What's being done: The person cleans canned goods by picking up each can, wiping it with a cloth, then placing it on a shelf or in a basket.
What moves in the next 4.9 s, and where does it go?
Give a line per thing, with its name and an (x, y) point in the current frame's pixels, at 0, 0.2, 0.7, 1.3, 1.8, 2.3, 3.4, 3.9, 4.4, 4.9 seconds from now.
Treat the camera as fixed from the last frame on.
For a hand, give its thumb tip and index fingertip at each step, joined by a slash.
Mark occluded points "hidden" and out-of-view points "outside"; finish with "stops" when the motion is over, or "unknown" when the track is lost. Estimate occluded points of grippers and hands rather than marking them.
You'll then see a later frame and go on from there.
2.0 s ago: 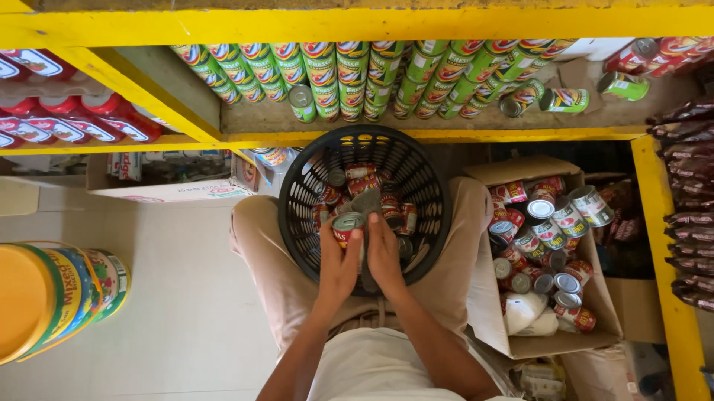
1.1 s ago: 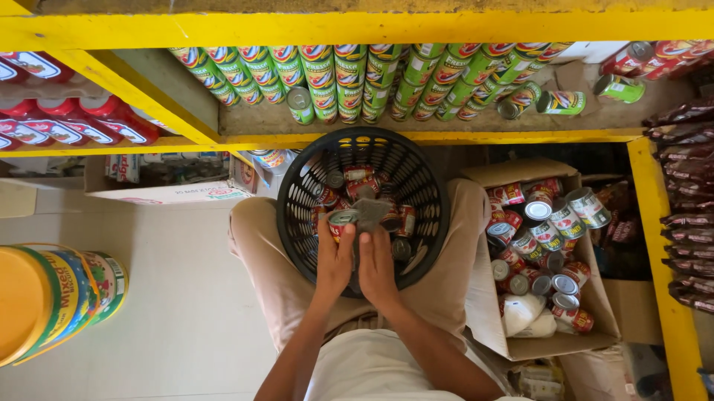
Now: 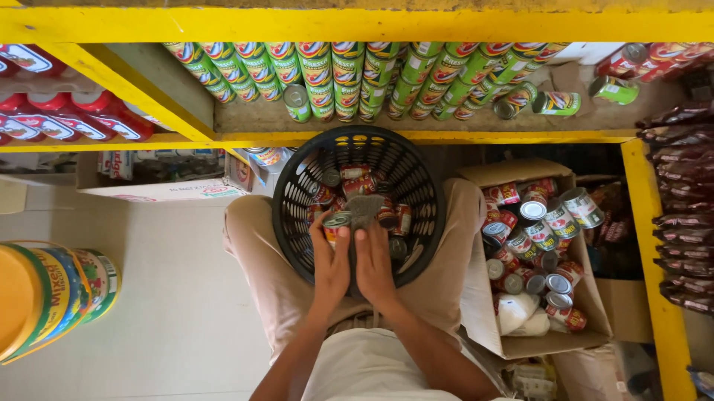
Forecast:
red sardine can: (338, 228) (351, 237) (338, 225) (360, 245) (354, 230) (345, 237) (357, 230) (339, 240) (338, 236) (354, 248)
grey cleaning cloth: (364, 213) (365, 212) (368, 219) (362, 210) (373, 208) (363, 203) (381, 204) (347, 222) (356, 223) (369, 211)
left hand: (342, 229)/(330, 213) (352, 234)/(343, 218) (344, 228)/(325, 210) (362, 244)/(347, 217) (362, 235)/(344, 215) (340, 224)/(348, 216) (371, 246)/(337, 213) (319, 228)/(341, 218) (321, 226)/(334, 213) (330, 228)/(346, 216)
right hand: (361, 232)/(354, 218) (379, 224)/(365, 213) (359, 246)/(356, 227) (383, 219)/(361, 223) (387, 220)/(372, 216) (363, 223)/(369, 200) (386, 221)/(377, 202) (343, 248)/(345, 221) (357, 241)/(357, 214) (382, 220)/(366, 207)

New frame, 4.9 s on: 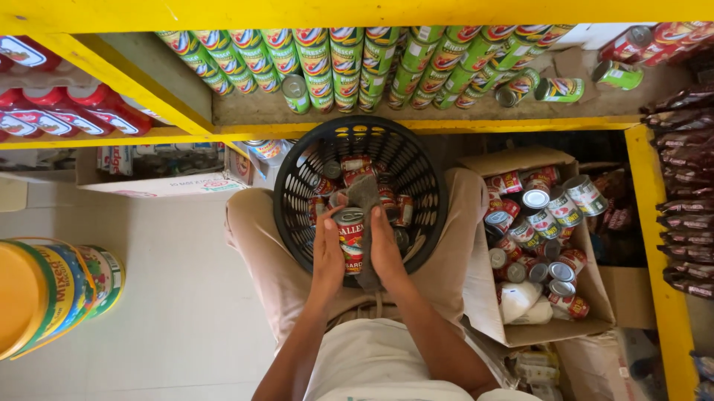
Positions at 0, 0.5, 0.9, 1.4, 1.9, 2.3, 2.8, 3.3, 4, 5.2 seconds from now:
grey cleaning cloth: (366, 203) (365, 203) (370, 211) (360, 223) (362, 220) (351, 215) (360, 221) stops
left hand: (327, 220)/(344, 208) (357, 233)/(349, 217) (365, 247)/(342, 209) (358, 249)/(342, 209) (360, 249)/(345, 209) (360, 248)/(345, 213) (365, 252)/(350, 209) (362, 254)/(352, 208) stops
right hand: (379, 211)/(363, 199) (380, 210)/(361, 196) (382, 208)/(373, 202) (369, 245)/(350, 230) (373, 242)/(363, 226) (356, 236)/(348, 219) (369, 232)/(360, 217) (372, 241)/(362, 225) (370, 238)/(356, 220) (370, 233)/(360, 219)

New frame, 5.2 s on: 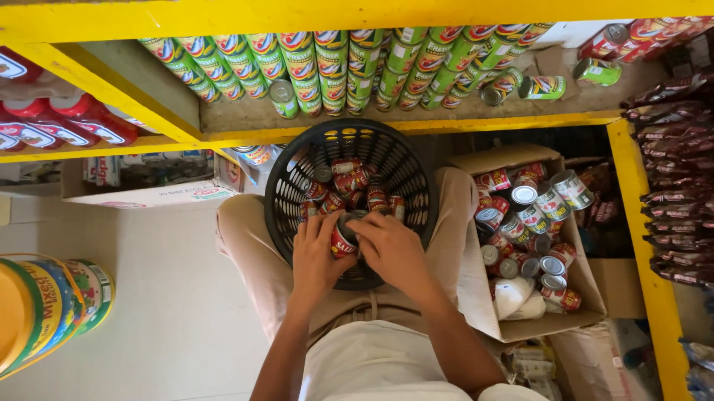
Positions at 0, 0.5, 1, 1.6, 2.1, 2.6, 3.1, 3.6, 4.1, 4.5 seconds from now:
red sardine can: (344, 237) (334, 242) (324, 235) (336, 244) (321, 232) (335, 242) (345, 245) (338, 240) (336, 232) (350, 231)
grey cleaning cloth: (354, 221) (367, 221) (343, 209) (370, 215) (336, 209) (347, 213) (352, 212) (356, 219) (357, 217) (365, 218)
left hand: (351, 258)/(340, 212) (334, 229)/(325, 216) (331, 228)/(325, 218) (324, 225)/(324, 219) (320, 219)/(322, 218) (330, 223)/(331, 224) (336, 225)/(337, 219) (333, 224)/(334, 223) (335, 221)/(334, 221) (353, 219)/(341, 203)
right hand: (361, 235)/(351, 222) (387, 210)/(387, 195) (355, 234)/(353, 209) (395, 195)/(382, 189) (350, 221)/(347, 199) (351, 217)/(348, 199) (363, 208)/(354, 202) (355, 211)/(353, 203) (355, 219)/(361, 202) (377, 204)/(368, 197)

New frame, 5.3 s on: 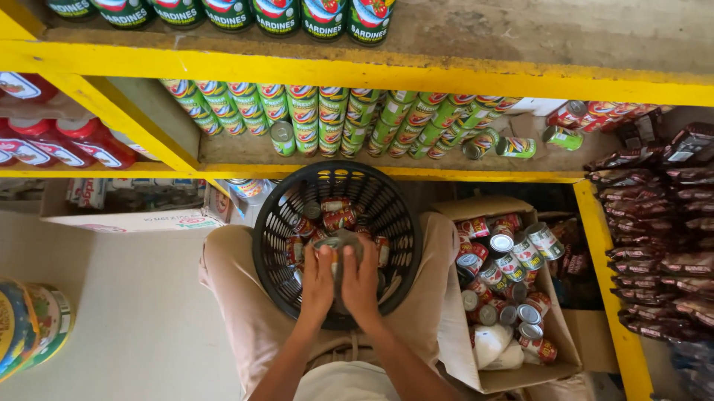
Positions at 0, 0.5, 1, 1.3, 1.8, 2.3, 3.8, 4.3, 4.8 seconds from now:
red sardine can: (331, 257) (335, 263) (340, 263) (338, 256) (337, 255) (333, 249) (349, 259) (354, 257) (325, 249)
grey cleaning cloth: (347, 248) (349, 250) (352, 250) (350, 239) (356, 239) (355, 242) (357, 295) (371, 236) (355, 287)
left hand: (323, 249)/(328, 243) (327, 247)/(333, 242) (333, 250)/(333, 243) (354, 258)/(326, 244) (348, 256)/(328, 240) (343, 246)/(326, 234) (366, 273)/(342, 238) (373, 263)/(354, 234) (349, 252)/(322, 231)
right hand: (347, 248)/(349, 233) (356, 240)/(351, 232) (365, 237)/(346, 233) (368, 240)/(358, 237) (368, 244)/(358, 236) (362, 248)/(358, 234) (365, 252)/(348, 251) (382, 245)/(361, 237) (366, 246)/(344, 246)

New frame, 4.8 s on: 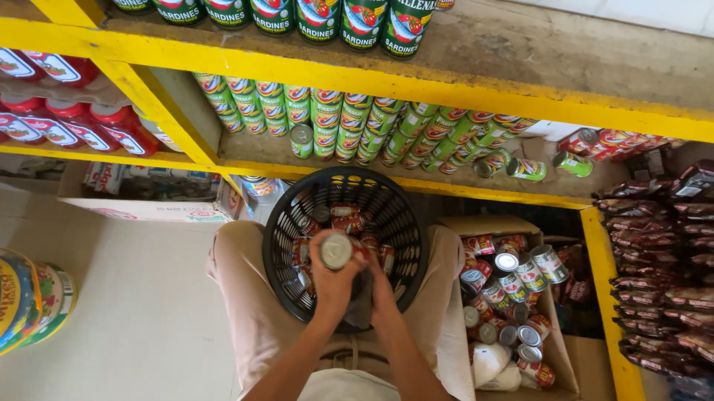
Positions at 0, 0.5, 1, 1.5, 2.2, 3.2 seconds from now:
red sardine can: (337, 253) (328, 242) (322, 249) (327, 255) (336, 261) (332, 262)
grey cleaning cloth: (360, 294) (361, 291) (358, 296) (361, 291) (350, 272) (346, 269)
left hand: (360, 258)/(336, 235) (350, 241)/(326, 226) (344, 248)/(321, 233) (350, 256)/(326, 237) (342, 268)/(337, 238) (331, 277)/(329, 241)
right hand: (375, 254)/(352, 253) (370, 257)/(363, 246) (367, 264)/(359, 256) (369, 254)/(361, 250) (349, 270)/(351, 259) (342, 264)/(344, 255)

